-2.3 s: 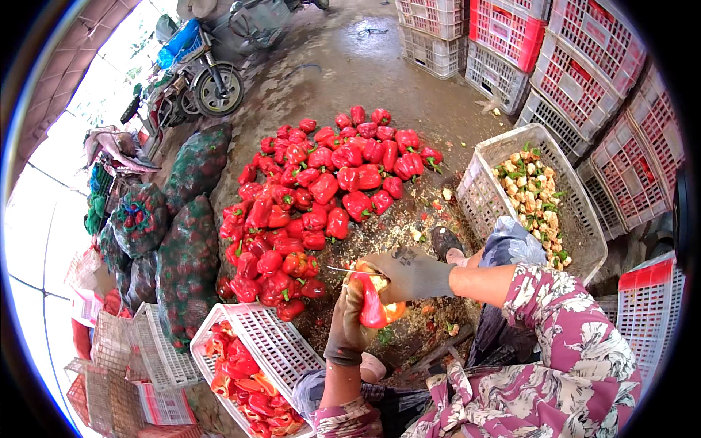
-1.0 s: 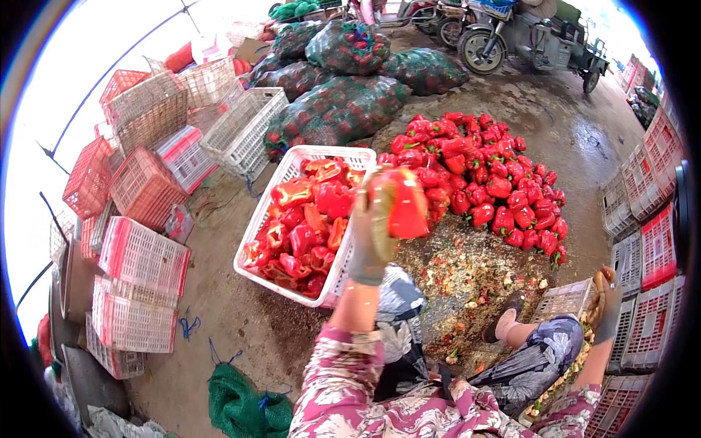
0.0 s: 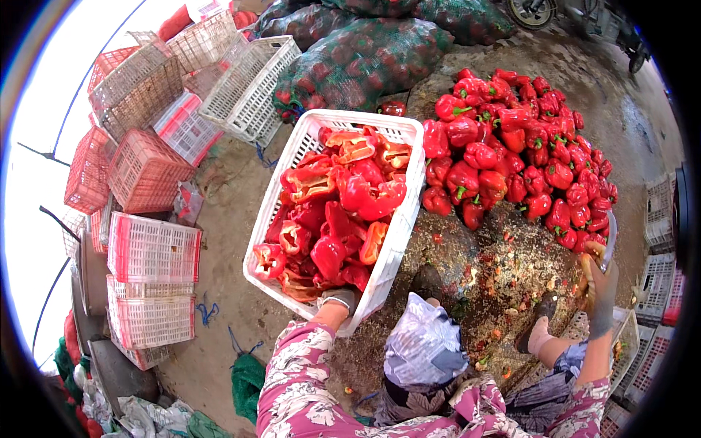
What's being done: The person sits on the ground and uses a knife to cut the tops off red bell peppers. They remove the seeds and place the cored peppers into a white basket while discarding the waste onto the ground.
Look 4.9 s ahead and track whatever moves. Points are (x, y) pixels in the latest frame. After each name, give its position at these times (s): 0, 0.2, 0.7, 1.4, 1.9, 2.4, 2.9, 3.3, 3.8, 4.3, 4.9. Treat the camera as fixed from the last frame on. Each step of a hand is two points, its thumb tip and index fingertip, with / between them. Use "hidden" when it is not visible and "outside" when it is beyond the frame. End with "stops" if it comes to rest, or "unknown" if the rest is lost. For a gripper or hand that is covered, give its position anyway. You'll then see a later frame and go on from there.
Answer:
curved knife: (608, 243) (613, 250) (612, 244) (584, 222) (573, 217) (557, 210) (560, 208) (588, 228) (594, 244) (570, 188) (580, 193)
left hand: (352, 298)/(349, 294) (358, 297)/(356, 294) (338, 263)/(320, 247) (353, 290)/(346, 277) (294, 252)/(275, 240) (301, 253)/(297, 251) (311, 263)/(307, 265) (301, 252)/(291, 247) (395, 163)/(382, 133) (396, 174)/(393, 164) (405, 174)/(398, 161)
right hand: (587, 258)/(589, 248) (593, 257)/(594, 249) (591, 253)/(590, 246) (566, 240)/(565, 230) (557, 235)/(554, 226) (535, 229)/(533, 222) (541, 219)/(541, 217) (565, 244)/(565, 235) (573, 260)/(572, 247) (554, 204)/(552, 199) (562, 204)/(561, 203)

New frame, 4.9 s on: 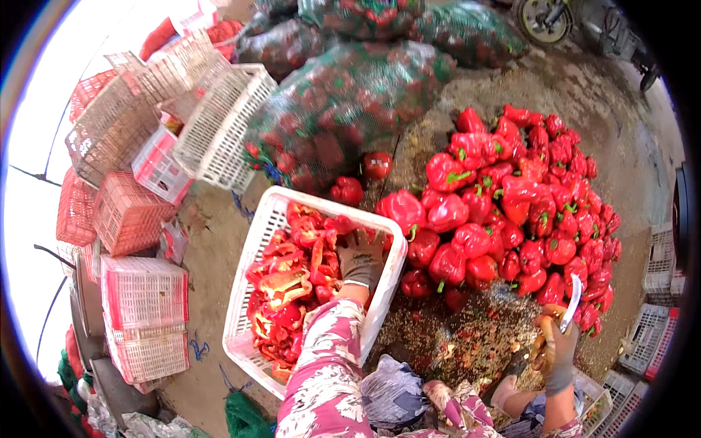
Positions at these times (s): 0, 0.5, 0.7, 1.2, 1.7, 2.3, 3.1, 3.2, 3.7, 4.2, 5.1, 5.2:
curved knife: (572, 304) (565, 308) (558, 292) (563, 277) (576, 302) (562, 296) (549, 300) (553, 302) (564, 319) (570, 303) (579, 319) (582, 321)
left hand: (381, 251)/(376, 233) (317, 233)/(295, 213) (319, 236)/(303, 221) (320, 245)/(315, 235) (306, 226)/(299, 214) (302, 241)/(279, 222) (302, 229)/(286, 206) (299, 223)/(284, 200) (343, 229)/(320, 210) (350, 239)/(327, 219) (351, 279)/(331, 254) (336, 281)/(314, 255)
right hand: (548, 317)/(548, 310) (542, 318)/(544, 311) (534, 305)/(536, 298) (537, 283)/(538, 281) (550, 311)/(551, 307) (538, 309)/(540, 304) (522, 312)/(525, 306) (525, 318)/(527, 313) (539, 330)/(538, 326) (546, 317)/(546, 311) (557, 329)/(556, 322) (559, 329)/(558, 321)

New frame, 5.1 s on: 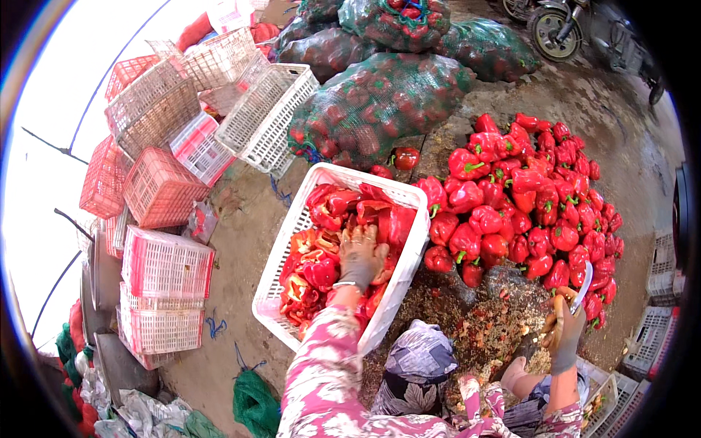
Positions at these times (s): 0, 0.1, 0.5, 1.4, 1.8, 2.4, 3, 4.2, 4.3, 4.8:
curved knife: (583, 288) (586, 290) (569, 292) (565, 331) (565, 329) (567, 340) (565, 363) (555, 361) (562, 378) (571, 368)
large red bell pepper with green stem: (464, 243) (464, 243) (464, 243) (464, 243) (464, 243) (464, 243) (464, 243) (514, 343) (525, 343) (527, 316)
left hand: (384, 249)/(368, 225) (372, 248)/(355, 223) (310, 291)/(299, 279) (363, 327)/(359, 302) (363, 308)/(366, 290) (380, 273)/(383, 254) (415, 235)/(412, 225) (534, 352)/(537, 331) (544, 368)/(549, 332) (544, 374)/(554, 320)
right hand: (564, 296)/(563, 292) (566, 296)/(564, 292) (547, 302)/(548, 298) (539, 338)/(543, 331) (539, 336)/(542, 327) (541, 351)/(546, 340) (545, 366)/(539, 370) (533, 387)/(565, 349) (536, 393)/(566, 353) (540, 391)/(543, 378)

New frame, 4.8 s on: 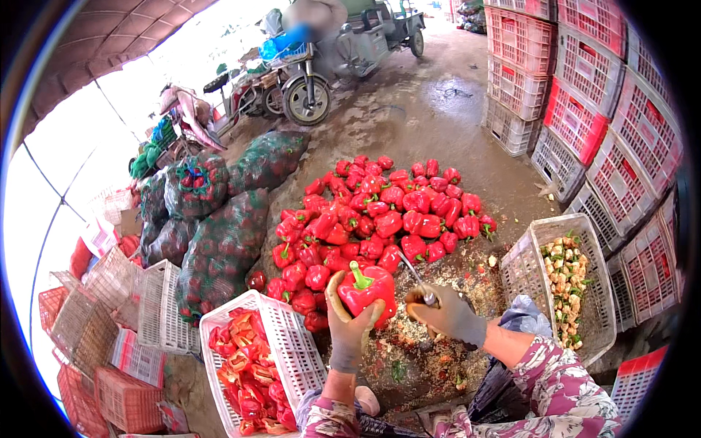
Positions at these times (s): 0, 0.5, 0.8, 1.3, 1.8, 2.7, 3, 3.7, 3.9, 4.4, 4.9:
curved knife: (416, 277) (399, 303) (416, 293) (400, 322) (386, 300) (419, 265) (412, 281) (350, 295) (337, 307) (375, 310) (399, 294)
large red bell pepper with green stem: (367, 293) (361, 291) (372, 284) (344, 294) (379, 327) (372, 334) (371, 322) (346, 311) (352, 327) (395, 338) (395, 344)
red bell pepper half: hidden hidden hidden hidden hidden (410, 317) (396, 317) hidden hidden hidden hidden
left hand: (384, 304)/(346, 275) (380, 304)/(342, 283) (387, 301)/(347, 280) (333, 300)/(307, 287) (394, 330)/(369, 308) (370, 334)/(363, 311) (339, 311)/(349, 302) (289, 320)/(315, 305) (295, 328)/(336, 309) (372, 314)/(392, 309) (382, 308)/(414, 306)
right hand: (410, 314)/(406, 306) (404, 335)/(399, 334) (415, 328)/(408, 328) (407, 340)/(407, 336) (398, 335)/(385, 293) (413, 310)/(402, 293) (403, 313)/(394, 294) (334, 315)/(320, 286) (349, 339)/(335, 302) (398, 334)/(387, 302) (414, 331)/(408, 310)

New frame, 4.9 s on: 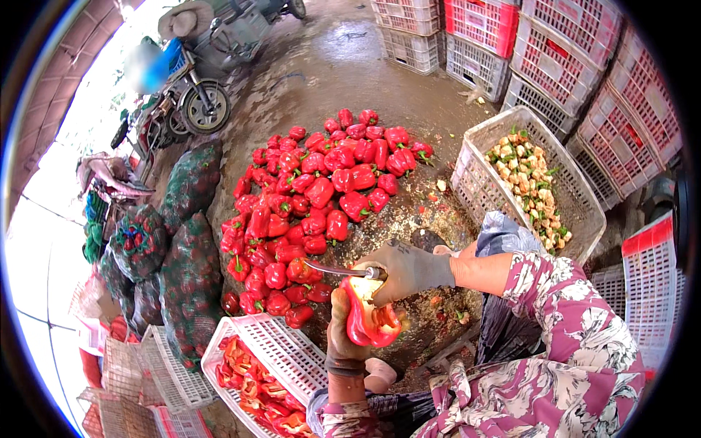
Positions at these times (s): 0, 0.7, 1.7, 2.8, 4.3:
curved knife: (342, 270) (328, 278) (350, 268) (331, 228) (326, 235)
left hand: (330, 293)/(366, 275) (341, 282)/(366, 263) (342, 299)/(341, 276) (295, 390)/(277, 390) (286, 411)/(275, 420)
right hand: (374, 302)/(360, 282) (367, 288)/(351, 260) (367, 307)/(372, 300) (332, 259)/(342, 259) (326, 269)/(332, 267)

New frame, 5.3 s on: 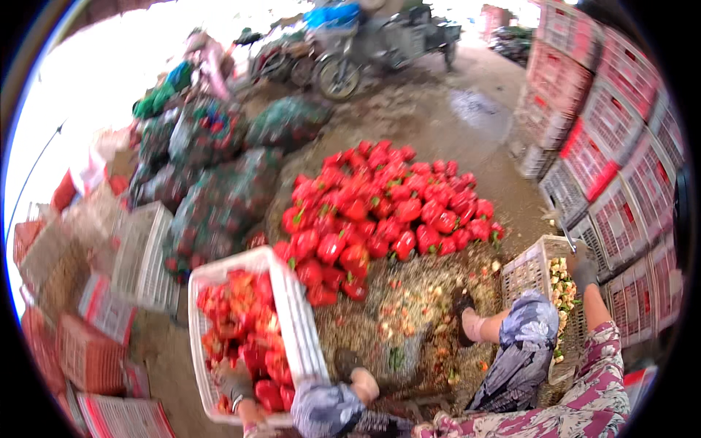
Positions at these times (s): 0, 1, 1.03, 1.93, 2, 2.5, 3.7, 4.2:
curved knife: (567, 238) (444, 240) (445, 240) (420, 285) (421, 285) (414, 294) (429, 275) (428, 263)
red bell pepper: hidden hidden hidden (390, 275) (392, 276) (397, 272) (425, 310) (418, 303)
left hand: (240, 356)/(226, 352) (324, 267)/(311, 257) (322, 269)/(309, 259) (406, 290)/(386, 270) (407, 289)/(388, 271) (400, 283)/(377, 266) (429, 311)/(416, 293) (425, 299)/(406, 285)
right hand: (562, 253)/(569, 248) (434, 261)/(431, 265) (434, 260)/(432, 263) (426, 319)/(418, 320) (428, 318)/(420, 319) (426, 317)/(419, 312) (438, 312)/(427, 283) (427, 299)/(427, 280)

